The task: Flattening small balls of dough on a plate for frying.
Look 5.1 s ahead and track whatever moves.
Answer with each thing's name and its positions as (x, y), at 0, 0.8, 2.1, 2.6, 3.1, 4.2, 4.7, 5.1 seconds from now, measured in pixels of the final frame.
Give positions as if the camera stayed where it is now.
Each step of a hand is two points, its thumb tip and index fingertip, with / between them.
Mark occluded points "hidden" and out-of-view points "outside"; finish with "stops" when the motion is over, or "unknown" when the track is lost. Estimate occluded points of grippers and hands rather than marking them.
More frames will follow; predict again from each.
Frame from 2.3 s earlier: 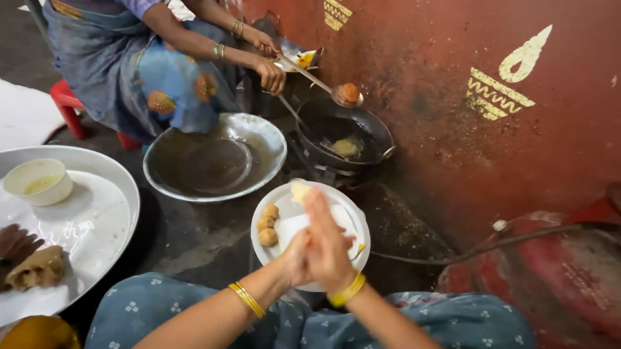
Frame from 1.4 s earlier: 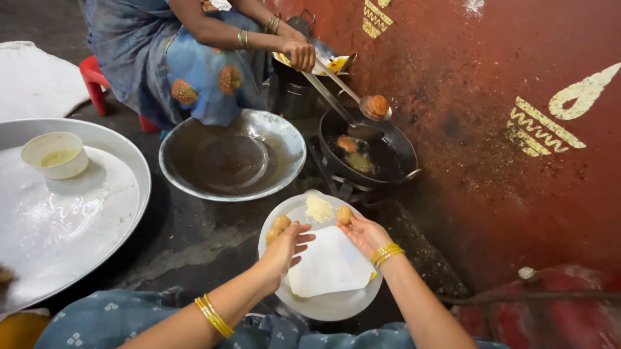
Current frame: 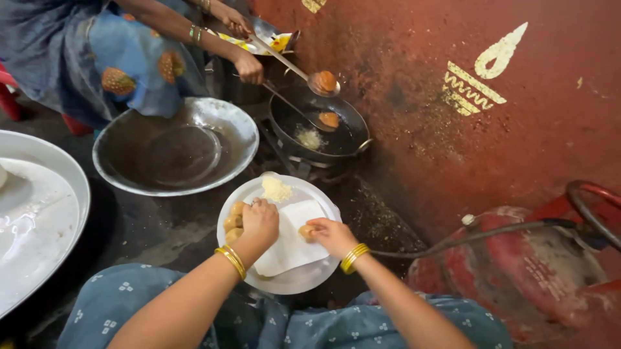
white plastic sheet with yellow corner: (291, 239) (307, 227) (322, 233) (316, 231) (316, 232) (315, 235) (327, 236) (324, 231)
left hand: (270, 221)/(268, 212) (274, 233)/(263, 213) (271, 231)/(279, 224) (277, 249)/(277, 221) (277, 254)/(276, 222) (285, 250)/(280, 214) (284, 250)/(283, 212) (284, 249)/(282, 208)
right hand: (313, 233)/(309, 222) (290, 256)/(285, 232) (320, 235)/(312, 224) (292, 274)/(300, 230) (285, 276)/(291, 232) (294, 280)/(303, 239) (295, 258)/(304, 223) (283, 266)/(295, 228)

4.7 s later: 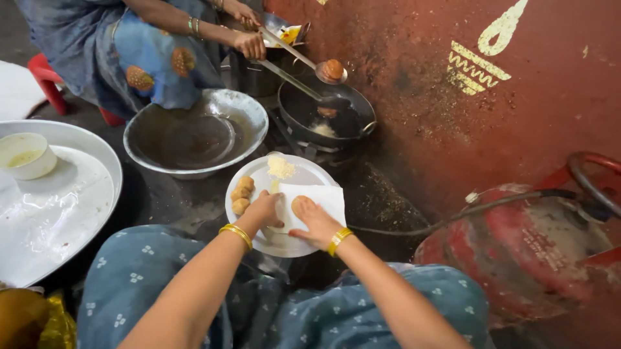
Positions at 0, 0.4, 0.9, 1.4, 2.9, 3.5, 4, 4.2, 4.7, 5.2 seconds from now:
left hand: (281, 229)/(281, 194) (282, 228)/(280, 191) (280, 237)/(276, 202) (271, 239)/(266, 202) stops
right hand: (290, 234)/(299, 203) (278, 242)/(290, 207) (285, 226)/(289, 200) (284, 244)/(298, 215) (286, 238)/(304, 211) (258, 245)/(280, 208) (280, 251)/(301, 219) (291, 243)/(310, 213) (272, 243)/(291, 209) (272, 237)/(288, 203)

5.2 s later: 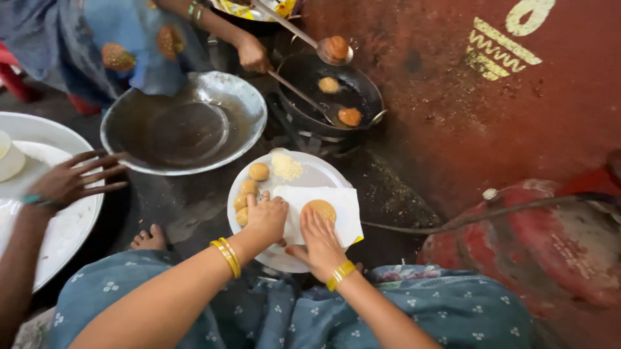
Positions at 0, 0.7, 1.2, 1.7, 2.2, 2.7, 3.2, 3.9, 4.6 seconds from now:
white plastic sheet with yellow corner: (317, 215) (317, 216) (316, 216) (316, 217) (310, 218) (313, 219) (309, 220) (310, 211) (326, 203)
left hand: (281, 245)/(282, 209) (282, 248)/(283, 212) (281, 246)/(282, 210) (282, 248)/(283, 211) (275, 217)/(276, 189) (276, 213)/(276, 190) (274, 216)/(274, 195) (276, 204)/(276, 193) (327, 199)/(328, 203)
right hand: (288, 250)/(304, 211) (311, 227)/(325, 197) (298, 261)/(297, 218) (317, 247)/(326, 210) (299, 264)/(305, 221) (287, 247)/(298, 215) (320, 213)/(330, 193) (314, 253)/(320, 218) (334, 203)/(324, 208)

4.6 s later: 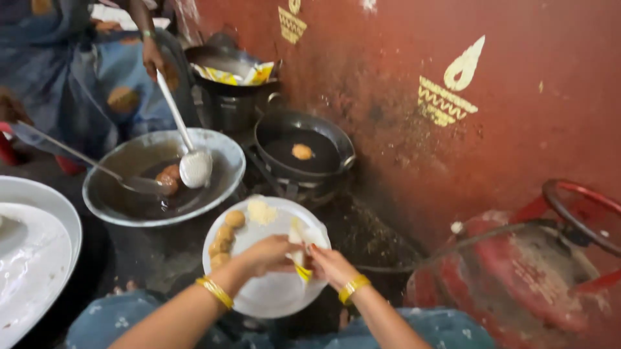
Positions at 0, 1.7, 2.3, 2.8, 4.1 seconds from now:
tan dough ball: hidden (320, 171) hidden hidden (298, 149)
white plastic sheet with yellow corner: (307, 248) (302, 275) (301, 252) stops
left hand: (302, 244)/(305, 248) (144, 305)/(128, 300) (304, 289)/(297, 282) (255, 271)/(261, 263) (267, 229)/(296, 232)
right hand: (311, 248)/(303, 254) (324, 161)/(322, 160) (247, 222)/(242, 216) (243, 253)/(244, 238) (264, 243)/(254, 221)

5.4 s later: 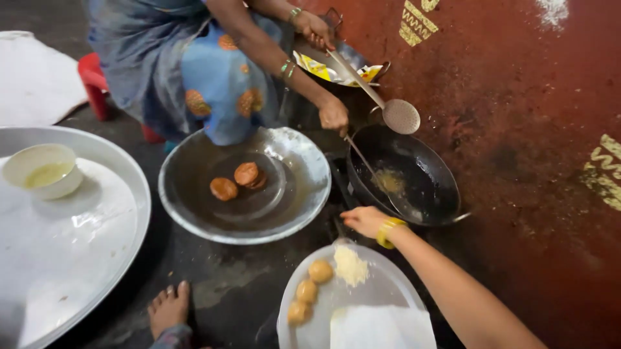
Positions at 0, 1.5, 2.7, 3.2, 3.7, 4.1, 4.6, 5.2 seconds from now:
tan dough ball: hidden hidden hidden hidden (301, 314) (349, 298) (392, 285) (373, 244)
left hand: (192, 300)/(183, 281) (178, 292)/(178, 278) (172, 297)/(173, 283) (182, 309)/(178, 297) (280, 296)/(303, 265) (345, 305)/(381, 308) (361, 320)/(348, 298) (339, 320)/(343, 293)
right hand: (347, 219)/(344, 210) (312, 219)/(307, 210) (333, 222)/(330, 218) (341, 224)/(344, 217) (320, 301)/(301, 261) outside/(380, 325) (407, 290)/(392, 277) (374, 251)/(378, 236)

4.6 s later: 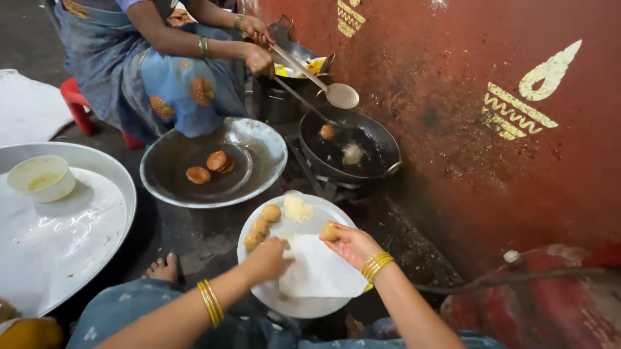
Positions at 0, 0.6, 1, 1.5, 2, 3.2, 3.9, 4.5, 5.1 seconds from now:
tan dough ball: (330, 232) (315, 206) (316, 210) (335, 253) hidden (309, 257) (309, 257) (304, 256) (314, 259)
left hand: (298, 256)/(291, 245) (287, 264)/(289, 244) (287, 260)/(295, 245) (289, 250)/(294, 247) (288, 268)/(291, 246) (284, 274)/(289, 251) stops
right hand: (334, 228)/(326, 223) (311, 208)/(314, 197) (317, 211)/(314, 203) (338, 250)/(331, 246) (310, 292)/(309, 256) (335, 242)/(329, 229) (302, 229)/(316, 200) (294, 282)/(301, 248) (302, 299)/(310, 257)

